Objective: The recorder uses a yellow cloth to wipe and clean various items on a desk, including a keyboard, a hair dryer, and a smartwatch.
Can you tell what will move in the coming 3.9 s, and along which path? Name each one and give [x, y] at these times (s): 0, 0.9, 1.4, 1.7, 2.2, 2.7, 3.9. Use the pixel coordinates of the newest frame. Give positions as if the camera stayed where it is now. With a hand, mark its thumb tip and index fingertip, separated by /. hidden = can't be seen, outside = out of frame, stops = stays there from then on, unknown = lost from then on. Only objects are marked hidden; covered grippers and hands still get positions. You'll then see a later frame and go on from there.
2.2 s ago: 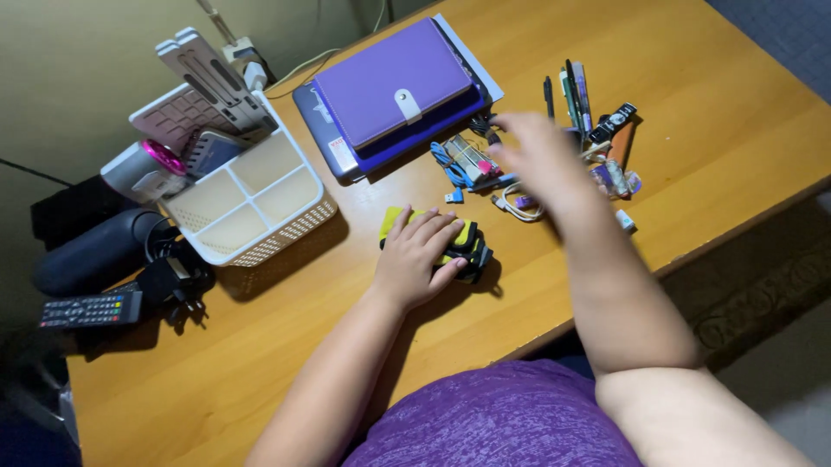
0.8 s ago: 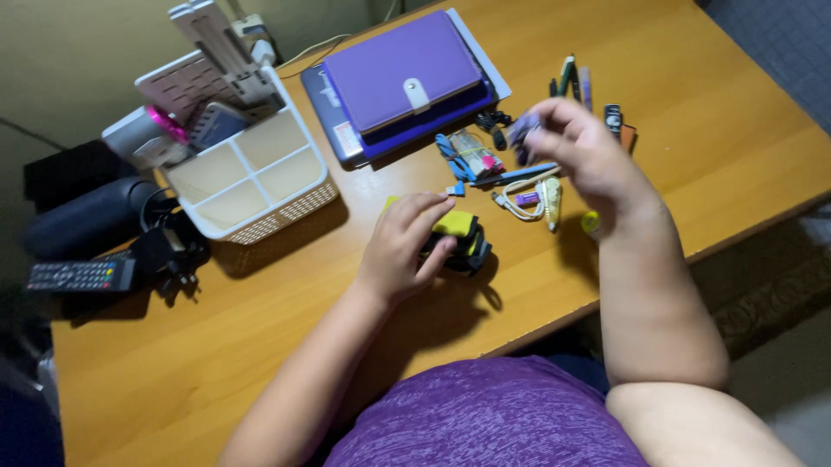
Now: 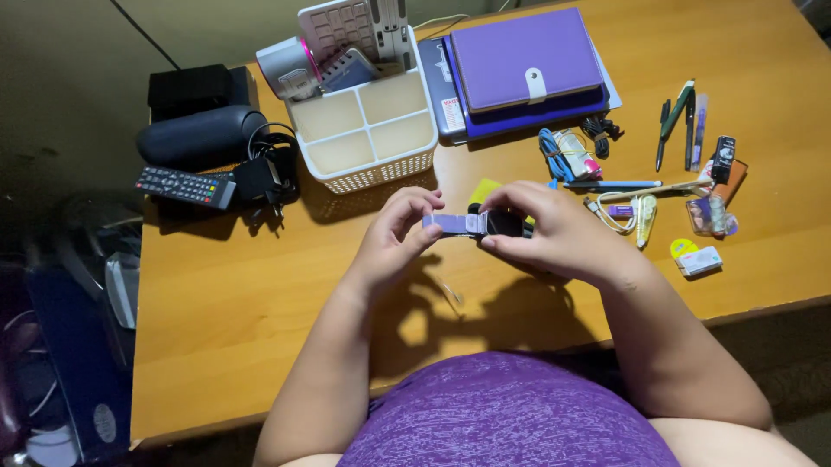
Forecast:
smartwatch with purple strap: [478, 224] [424, 217] [409, 237] [410, 229] [449, 207] [445, 198] [426, 195]
small thin metal screwdriver: [449, 296] [485, 307] [561, 221] [609, 166] stops
left hand: [438, 230]/[434, 217] [419, 207]/[407, 198] [397, 196]/[404, 199] [373, 195]/[394, 197] [404, 211]/[407, 204] [424, 207]/[420, 182] [398, 191]/[404, 185]
right hand: [489, 247]/[487, 214] [493, 318]/[498, 309] [622, 155]/[648, 137] [416, 264]/[407, 211] [473, 222]/[458, 180] [451, 217]/[448, 164] [446, 196]/[437, 163]

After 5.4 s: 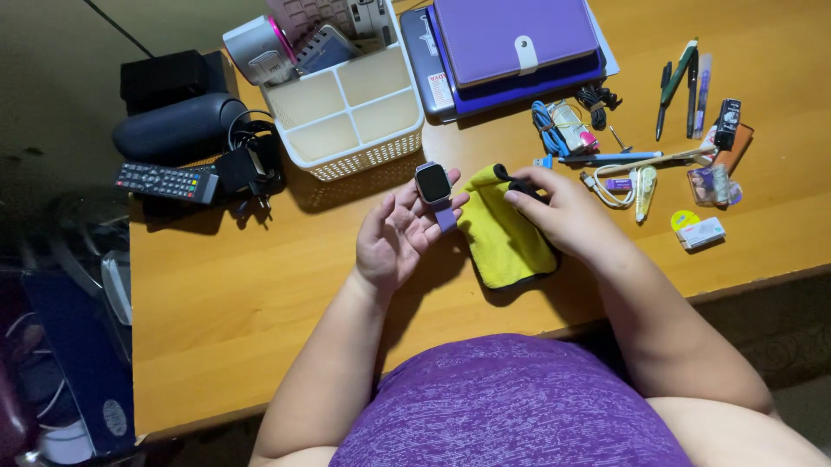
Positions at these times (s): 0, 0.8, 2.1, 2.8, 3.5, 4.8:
smartwatch with purple strap: [435, 187] [440, 187] hidden hidden [419, 169] hidden
yellow cloth with black trim: [506, 231] [502, 228] [403, 193] [425, 177] [490, 150] [452, 139]
left hand: [386, 193]/[437, 168] [391, 185]/[444, 171] [313, 175]/[427, 146] [313, 181]/[427, 157] [312, 161]/[437, 151] [329, 172]/[433, 153]
right hand: [509, 196]/[508, 183] [499, 214]/[532, 167] [422, 226]/[416, 141] [430, 206]/[414, 161] [478, 158]/[459, 120] [437, 183]/[414, 156]

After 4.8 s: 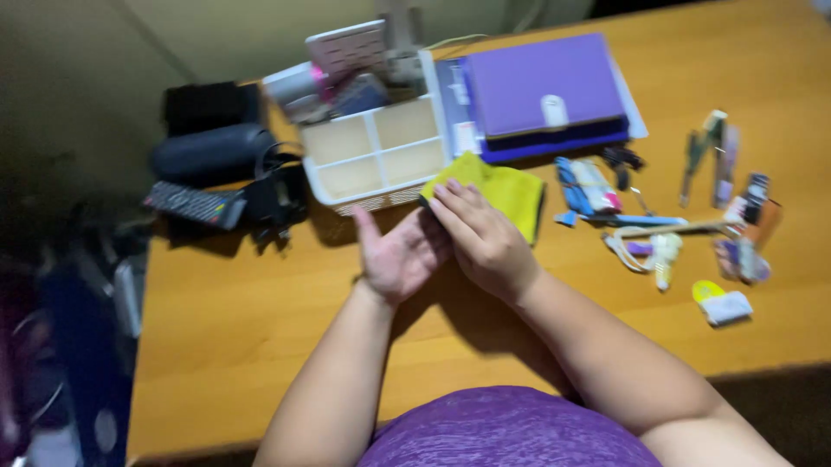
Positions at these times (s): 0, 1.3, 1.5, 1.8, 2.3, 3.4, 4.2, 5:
yellow cloth with black trim: [493, 196] [465, 213] [482, 207] [498, 201] [477, 209] [488, 201] [473, 209] [476, 208]
left hand: [348, 207]/[450, 196] [337, 217]/[433, 200] [329, 217]/[432, 203] [342, 209]/[445, 198] [341, 219]/[435, 202] [331, 216]/[426, 203] [336, 218]/[428, 197] [349, 219]/[437, 201]
right hand: [455, 226]/[436, 199] [430, 258]/[400, 242] [454, 245]/[425, 224] [457, 235]/[438, 209] [439, 252]/[410, 232] [452, 240]/[427, 214] [438, 261]/[408, 243] [435, 261]/[406, 243]

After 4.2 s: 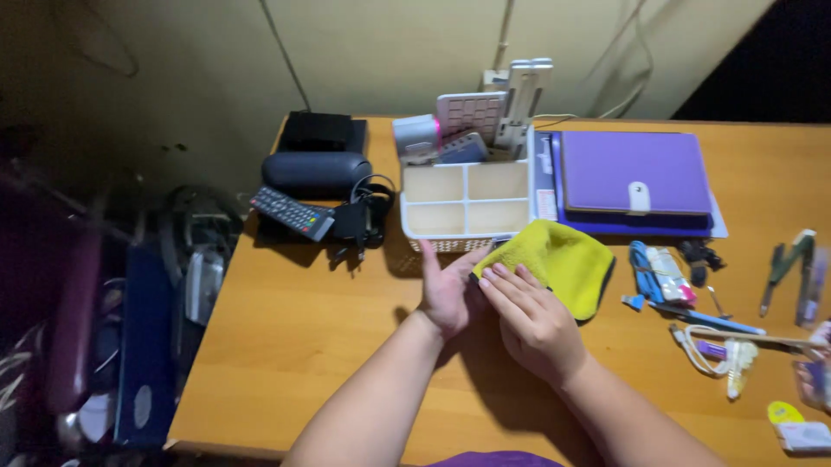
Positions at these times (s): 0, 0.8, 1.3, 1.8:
yellow cloth with black trim: [554, 265] [557, 264] [575, 267] [584, 273]
left hand: [419, 241]/[506, 242] [429, 244]/[513, 248] [405, 247]/[503, 251] [449, 245]/[539, 253]
right hand: [508, 305]/[484, 280] [504, 304]/[482, 279] [540, 292]/[523, 262] [528, 314]/[506, 290]

